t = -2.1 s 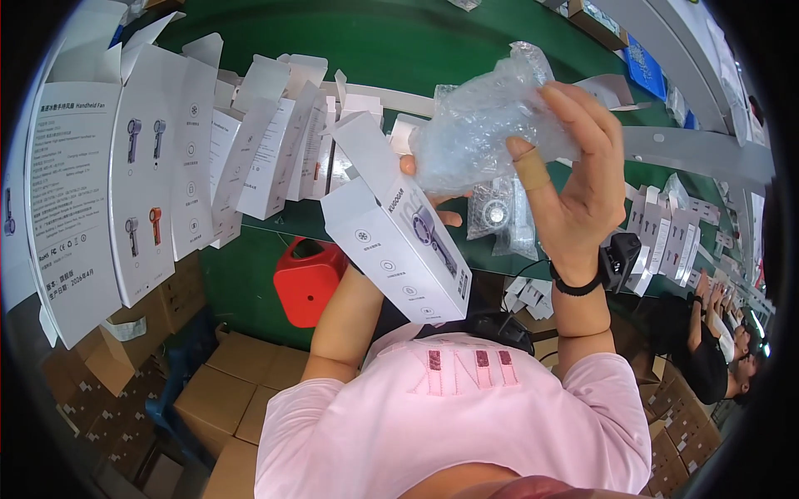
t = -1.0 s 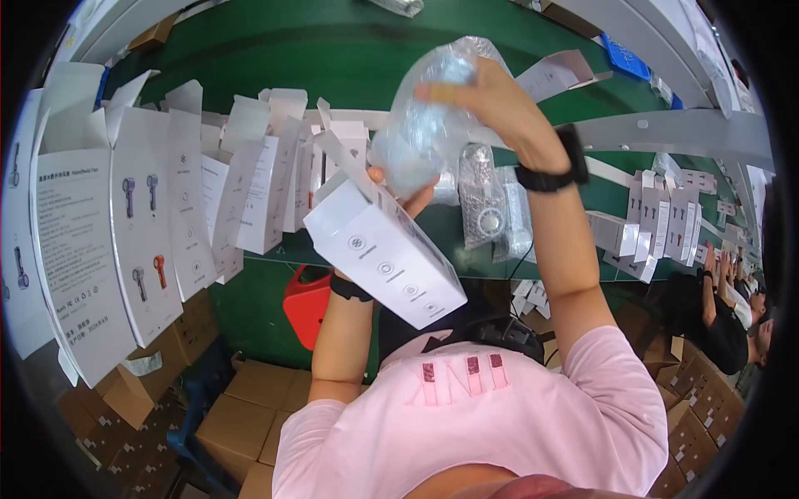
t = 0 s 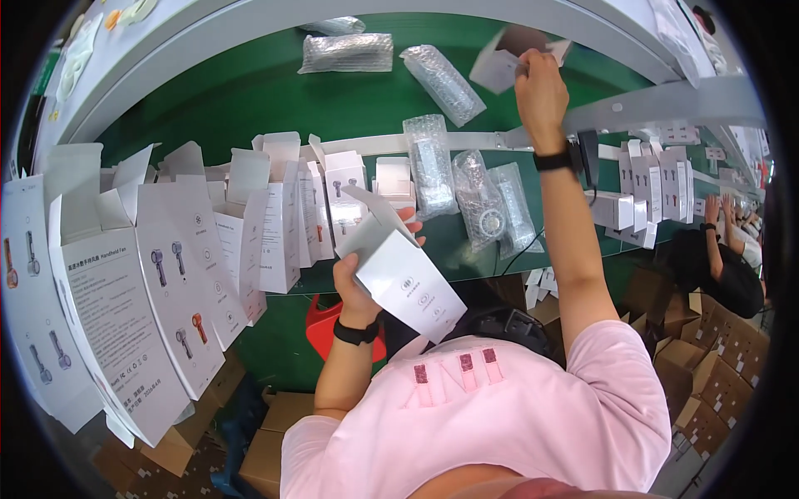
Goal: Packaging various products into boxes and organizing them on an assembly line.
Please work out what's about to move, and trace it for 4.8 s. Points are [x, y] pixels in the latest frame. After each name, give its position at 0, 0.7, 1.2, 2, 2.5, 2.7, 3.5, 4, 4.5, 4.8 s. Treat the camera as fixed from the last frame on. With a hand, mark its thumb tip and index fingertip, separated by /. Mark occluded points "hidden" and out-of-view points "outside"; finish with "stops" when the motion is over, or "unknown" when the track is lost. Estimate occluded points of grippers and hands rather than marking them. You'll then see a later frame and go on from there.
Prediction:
white handheld-fan box: [402, 274] [456, 279] [489, 306] [410, 305] [418, 288] [413, 293] [562, 340] [568, 312] [593, 346] [584, 346]
bubble-wrapped light blue fan: [347, 52] [347, 52] [347, 52] [347, 52] [326, 106] [422, 136] [693, 339] [705, 256] [661, 304] [650, 328]
white handheld-fan box: [512, 60] [623, 272] [618, 302] hidden hidden hidden hidden hidden [585, 250] [585, 250]
left hand: [344, 251]/[395, 209] [432, 216]/[470, 210] [467, 264]/[482, 255] [375, 295]/[376, 280] [390, 283]/[389, 261] [359, 282]/[380, 255] [535, 302]/[587, 297] [584, 283]/[577, 254] [582, 350]/[583, 290] [573, 354]/[573, 286]
right hand: [520, 68]/[524, 59] [617, 305]/[631, 298] [623, 315]/[638, 303] [484, 183]/[486, 148] [346, 130]/[353, 110] [436, 159]/[422, 115] [639, 354]/[724, 286] [754, 279]/[753, 260] [707, 293]/[702, 263] [722, 352]/[721, 326]

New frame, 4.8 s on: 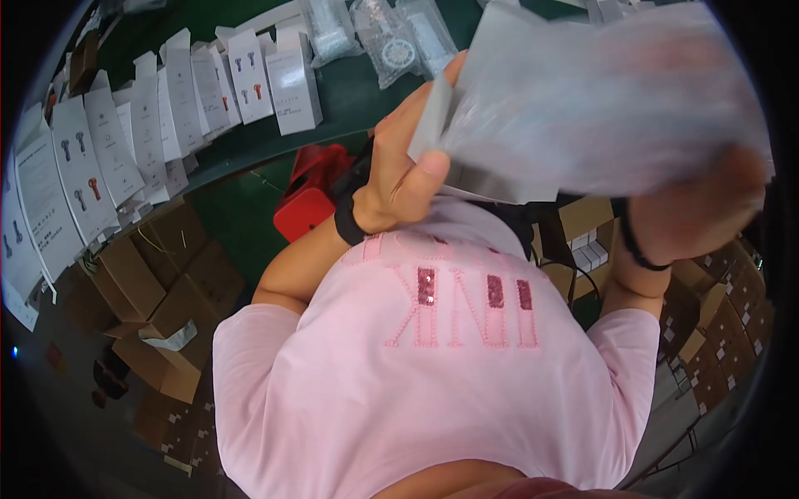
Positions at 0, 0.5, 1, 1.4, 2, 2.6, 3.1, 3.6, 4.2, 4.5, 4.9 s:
white handheld-fan box: [481, 156] [374, 148] [345, 142] [480, 147] [471, 171] [476, 175] [487, 170] [490, 164] [571, 162] [650, 128] [642, 97]
bubble-wrapped light blue fan: [593, 115] [395, 118] [340, 106] hidden hidden hidden hidden hidden hidden hidden hidden
small clear accessory bag: hidden hidden [523, 68] [548, 75] [496, 139] hidden hidden hidden hidden hidden hidden
closed white fan box: [562, 39] [562, 39] [562, 39] [562, 39] [562, 39] [562, 39] [562, 39] [562, 39] [562, 39] [564, 37] [584, 69]
closed white fan box: [601, 54] [601, 54] [601, 54] [601, 54] [601, 54] [601, 54] [601, 54] [601, 54] [601, 54] [601, 54] [623, 80]
left hand: [441, 155]/[450, 73] [336, 132]/[350, 106] [288, 131]/[315, 105] [451, 111]/[451, 59] [451, 117]/[461, 66] [489, 145]/[493, 96] [502, 155]/[510, 105] [499, 152]/[493, 90] [570, 153]/[555, 57] [568, 22]/[517, 9] [593, 64]/[565, 59]

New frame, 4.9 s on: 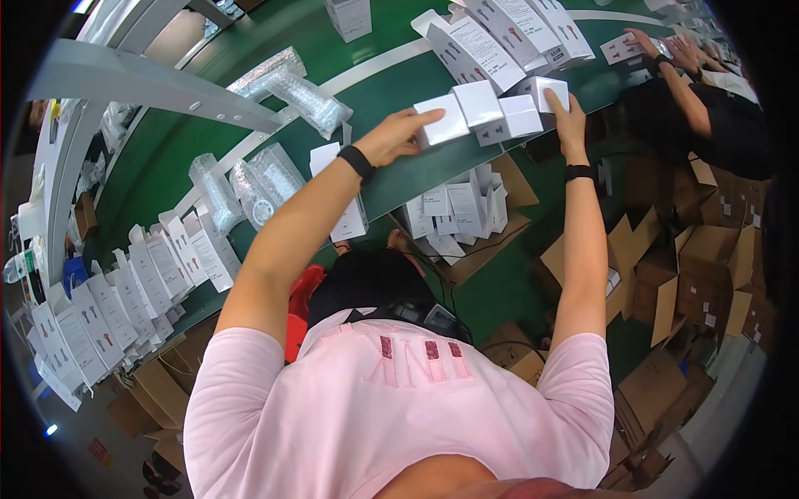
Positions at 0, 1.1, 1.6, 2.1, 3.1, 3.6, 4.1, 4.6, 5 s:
closed white fan box: [439, 121] [409, 118] [409, 118] [409, 118] [409, 118] hidden hidden hidden hidden
bubble-wrapped light blue fan: [267, 74] [267, 74] [249, 102] [185, 123] [206, 240] [203, 224] [215, 233] [249, 226] [385, 241]
white handheld-fan box: [350, 17] [350, 17] [329, 27] [397, 55] [137, 196] stops
left hand: [439, 111]/[429, 117] [226, 159]/[195, 154] [244, 117]/[244, 101] [199, 127]/[196, 118] [205, 273]/[175, 230] [201, 275]/[188, 236] [192, 294]/[194, 234] [225, 282]/[229, 235] [305, 245]/[322, 219]
right hand: [545, 94]/[553, 87] [470, 48]/[492, 17] [328, 47]/[320, 33] [398, 67]/[405, 57] [182, 308]/[149, 307] [184, 303]/[148, 291] [179, 276]/[147, 273] [187, 278]/[185, 131] [364, 170]/[346, 147]

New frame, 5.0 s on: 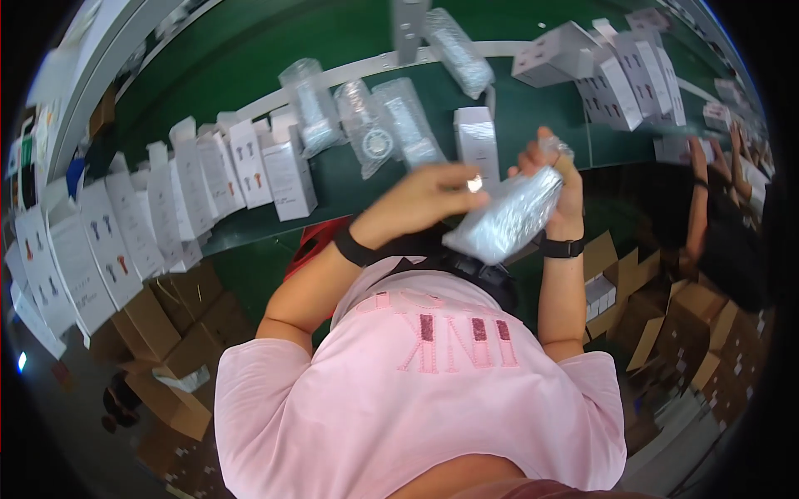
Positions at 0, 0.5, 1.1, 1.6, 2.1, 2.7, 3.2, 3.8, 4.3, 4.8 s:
bubble-wrapped light blue fan: [512, 215] [576, 245] [597, 209] [575, 221] [606, 259] [598, 235] [538, 262] [424, 157] [506, 138] [530, 202]
white handheld-fan box: [553, 56] [576, 63] [556, 119] [528, 145] [553, 176] [534, 273] [514, 275] [428, 169] [480, 192] [509, 246]
small bagged blue and white accessory: hidden hidden [500, 123] [537, 117] [554, 114] [554, 114] [554, 114] [544, 116] [505, 164] hidden
left hand: [483, 200]/[483, 178] [560, 78]/[541, 35] [501, 154]/[499, 79] [505, 90]/[534, 113] [543, 132]/[559, 155] [522, 212]/[535, 182] [514, 231]/[524, 196] [390, 144]/[395, 119] [484, 153]/[482, 123] [506, 173]/[522, 179]
right hand: [559, 157]/[535, 126] [639, 227]/[628, 232] [675, 188]/[666, 179] [606, 175]/[593, 166] [652, 222]/[643, 207] [709, 236]/[686, 250] [561, 248]/[537, 234] [542, 110]/[557, 105] [511, 180]/[511, 166] [575, 264]/[604, 204]

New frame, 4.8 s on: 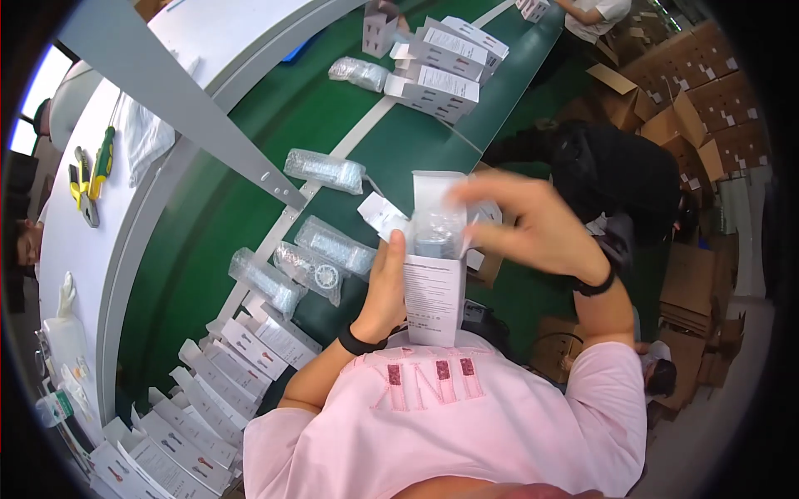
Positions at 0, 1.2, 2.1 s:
white handheld-fan box: [434, 277] [518, 226] [479, 104]
left hand: [401, 234]/[423, 223] [514, 216]/[488, 189] [415, 204]/[395, 191]
right hand: [480, 248]/[465, 195] [524, 216]/[501, 178] [352, 98]/[366, 62]

